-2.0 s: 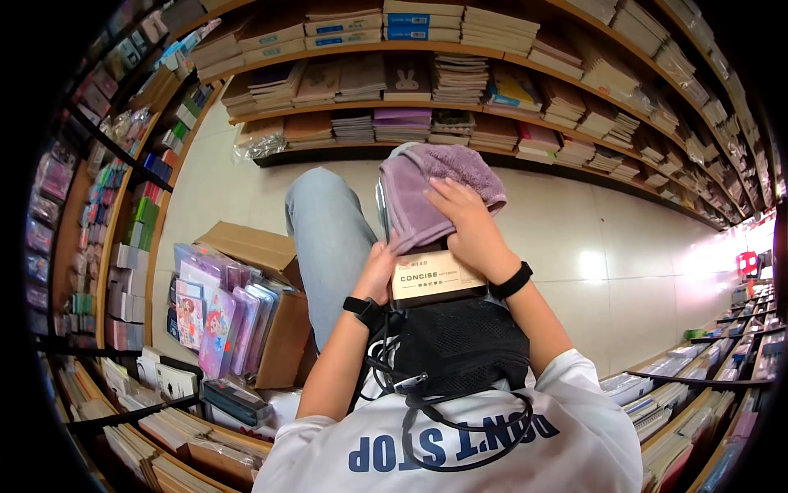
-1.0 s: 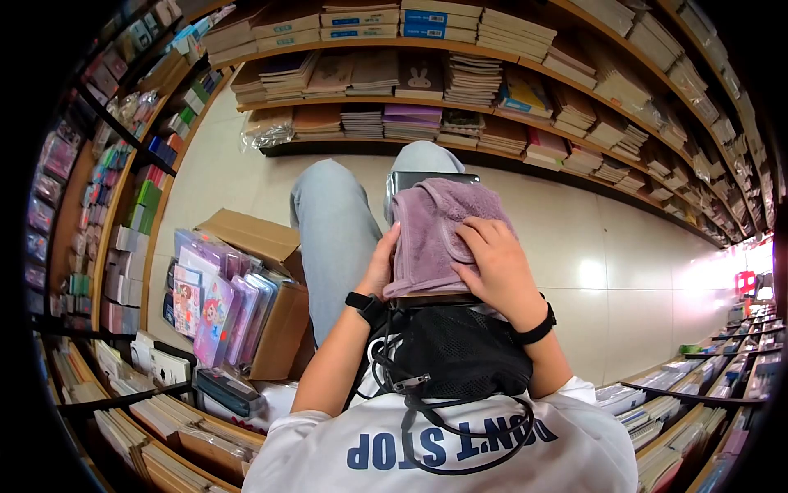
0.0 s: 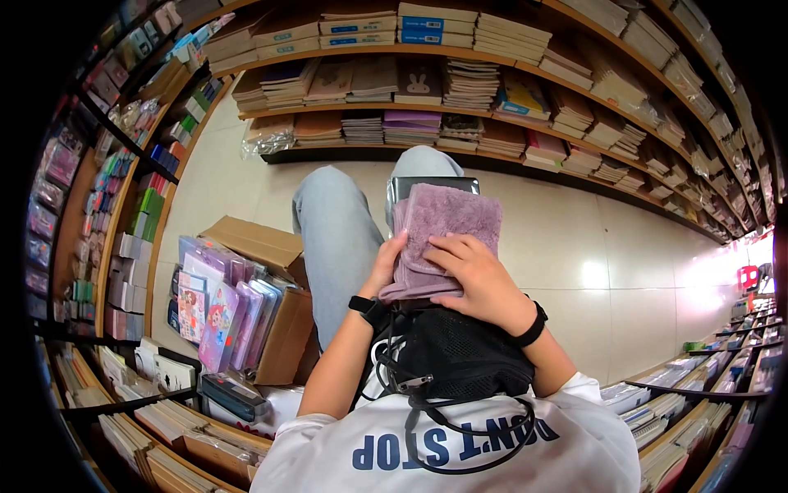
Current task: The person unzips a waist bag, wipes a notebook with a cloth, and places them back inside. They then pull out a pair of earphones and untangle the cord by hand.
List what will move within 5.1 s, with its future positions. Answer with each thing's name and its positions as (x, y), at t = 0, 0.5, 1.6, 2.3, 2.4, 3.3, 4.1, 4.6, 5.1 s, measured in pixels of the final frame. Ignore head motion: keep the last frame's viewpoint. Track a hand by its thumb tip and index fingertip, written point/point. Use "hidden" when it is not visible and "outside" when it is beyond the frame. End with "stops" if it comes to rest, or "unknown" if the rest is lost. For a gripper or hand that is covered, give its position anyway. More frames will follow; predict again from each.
purple cloth: (446, 239) (467, 204) (435, 244) (458, 245) (458, 245) (458, 245) (458, 245) (458, 245) (456, 232)
left hand: (401, 229)/(426, 232) (400, 229)/(424, 237) (303, 179)/(328, 159) (262, 169)/(288, 172) (232, 155)/(255, 159) (350, 184)/(362, 192) (376, 232)/(389, 218) (389, 233)/(410, 235) (421, 261)/(419, 231)
right hand: (439, 299)/(430, 254) (464, 244)/(475, 206) (461, 251)/(473, 189) (404, 301)/(409, 309) (403, 306)/(404, 301) (421, 248)/(418, 234) (497, 201)/(484, 202) (516, 193)/(515, 185) (464, 233)/(494, 192)

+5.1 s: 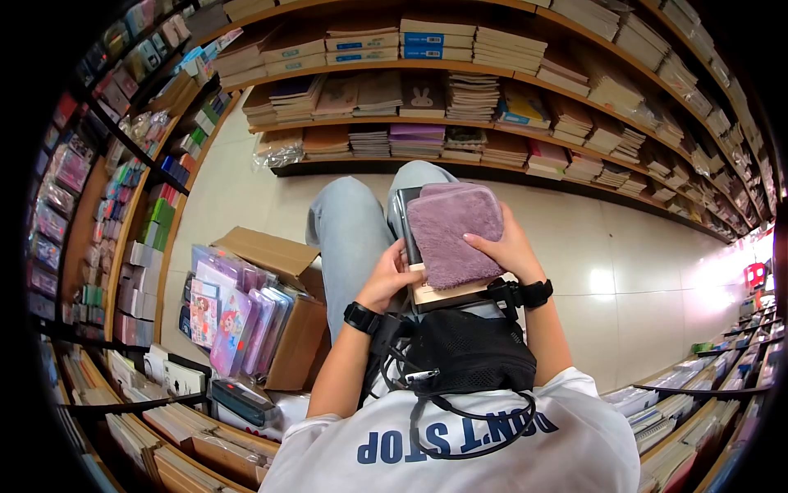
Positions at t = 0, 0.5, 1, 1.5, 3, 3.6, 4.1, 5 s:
purple cloth: (456, 234) (457, 229) (450, 232) (434, 239) (490, 217) stops
left hand: (426, 266)/(424, 238) (441, 290)/(432, 285) (437, 290)/(433, 278) (438, 270)/(438, 262) (440, 279)/(430, 284) stops
right hand: (467, 238)/(494, 199) (497, 222)/(488, 189) (490, 235)/(481, 191) (454, 270)/(446, 221) (507, 253)/(508, 209) stops

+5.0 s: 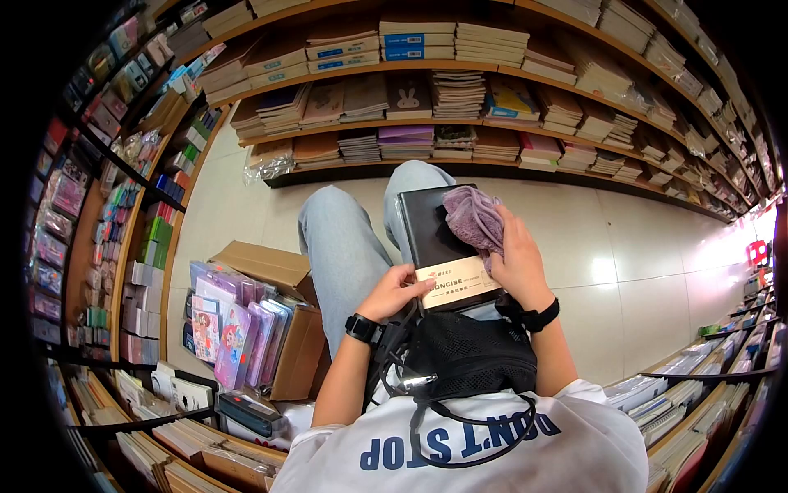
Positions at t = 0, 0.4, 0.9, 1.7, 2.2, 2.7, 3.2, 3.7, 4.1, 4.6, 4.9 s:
purple cloth: (475, 218) (475, 217) (476, 217) (425, 192) (440, 231) (457, 239) (489, 212) (453, 273) (442, 221) (418, 229) (417, 225)
left hand: (433, 282)/(425, 287) (434, 282)/(424, 288) (433, 281)/(424, 288) (425, 273)/(427, 274) (424, 275)/(424, 277) (427, 273)/(432, 271) (425, 271)/(427, 274) (421, 272)/(414, 279) (422, 272)/(420, 276) (421, 273)/(425, 272) (422, 273)/(426, 272)
right hand: (500, 251)/(499, 206) (499, 252)/(500, 207) (499, 253)/(499, 208) (455, 211)/(439, 173) (476, 254)/(454, 214) (487, 270)/(472, 227) (507, 236)/(506, 195) (497, 292)/(467, 263) (481, 241)/(460, 200) (452, 254)/(423, 216) (458, 239)/(426, 199)

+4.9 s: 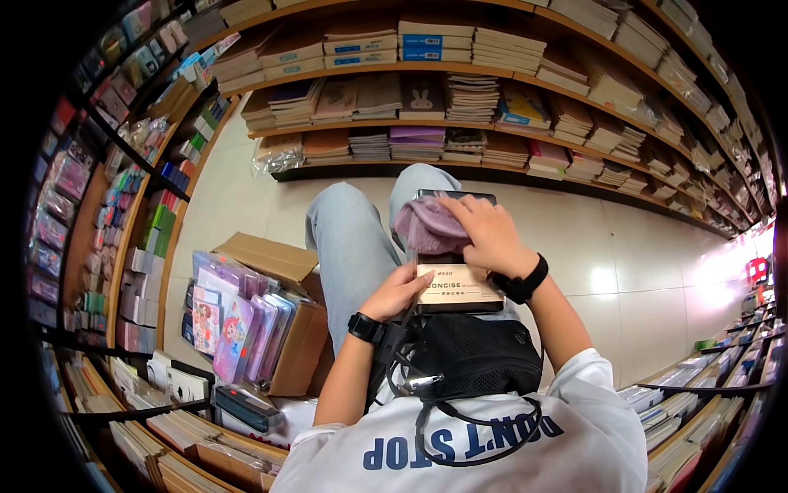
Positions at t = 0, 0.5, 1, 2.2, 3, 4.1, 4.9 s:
purple cloth: (431, 226) (437, 205) (463, 197) (452, 228) (442, 219) (477, 288) (476, 287)
right hand: (470, 242)/(443, 201) (467, 230)/(437, 200) (491, 229)/(474, 185) (486, 253)/(454, 222) (475, 246)/(446, 209) (496, 292)/(476, 284) (498, 292)/(474, 284)

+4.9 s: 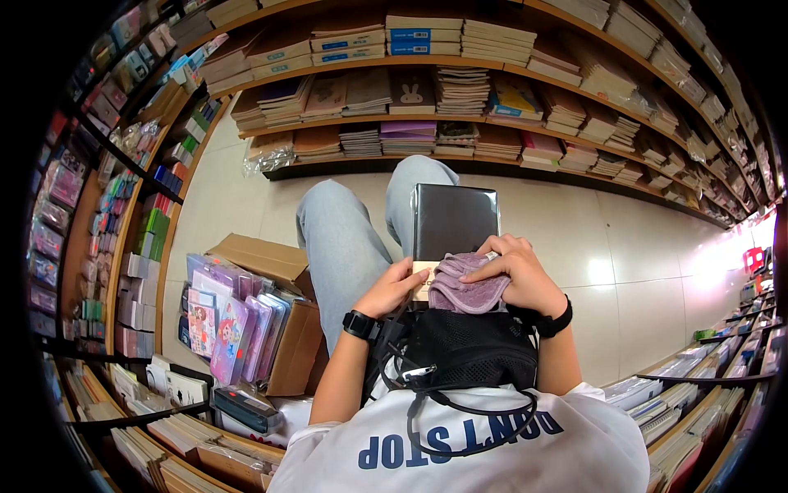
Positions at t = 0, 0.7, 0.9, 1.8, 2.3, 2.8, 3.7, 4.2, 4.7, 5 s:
purple cloth: (468, 282) (467, 283) (466, 283) (463, 271) (453, 216) (422, 218) (424, 201) (418, 202) stops
right hand: (491, 287)/(466, 279) (487, 288)/(466, 279) (488, 287)/(466, 278) (492, 276)/(462, 265) (486, 229)/(456, 207) (464, 230)/(423, 209) (463, 220)/(425, 191) (457, 219)/(419, 191) stops

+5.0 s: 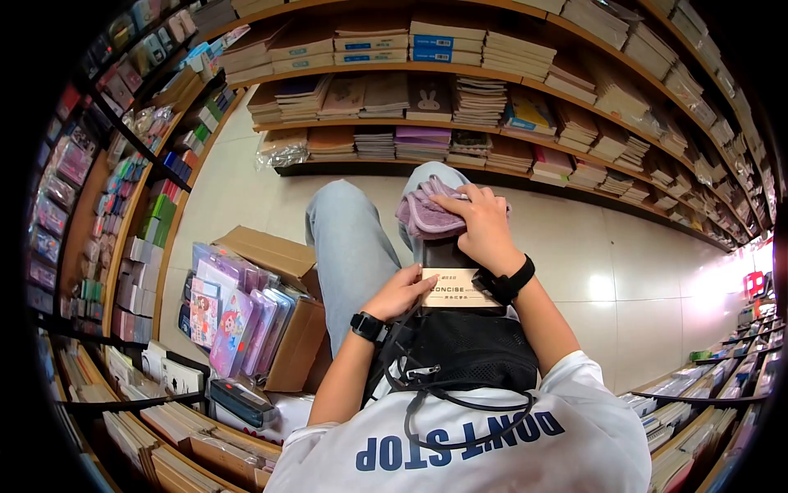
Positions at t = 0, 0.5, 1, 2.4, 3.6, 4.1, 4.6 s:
purple cloth: (433, 210) (434, 210) (435, 213) (446, 217) (478, 212) (495, 213) (462, 219)
black notebook with cream label band: (463, 253) (464, 253) (463, 255) (469, 258) (492, 255) (502, 254) (484, 260)
left hand: (436, 278)/(433, 283) (438, 277)/(432, 285) (435, 271)/(425, 286) (441, 277)/(437, 290) (422, 273)/(433, 286) (415, 273)/(427, 286) (436, 274)/(442, 290)
right hand: (472, 228)/(436, 199) (474, 231)/(437, 200) (475, 236)/(440, 204) (485, 243)/(449, 209) (510, 243)/(486, 204) (521, 246)/(501, 206) (496, 246)/(469, 211)

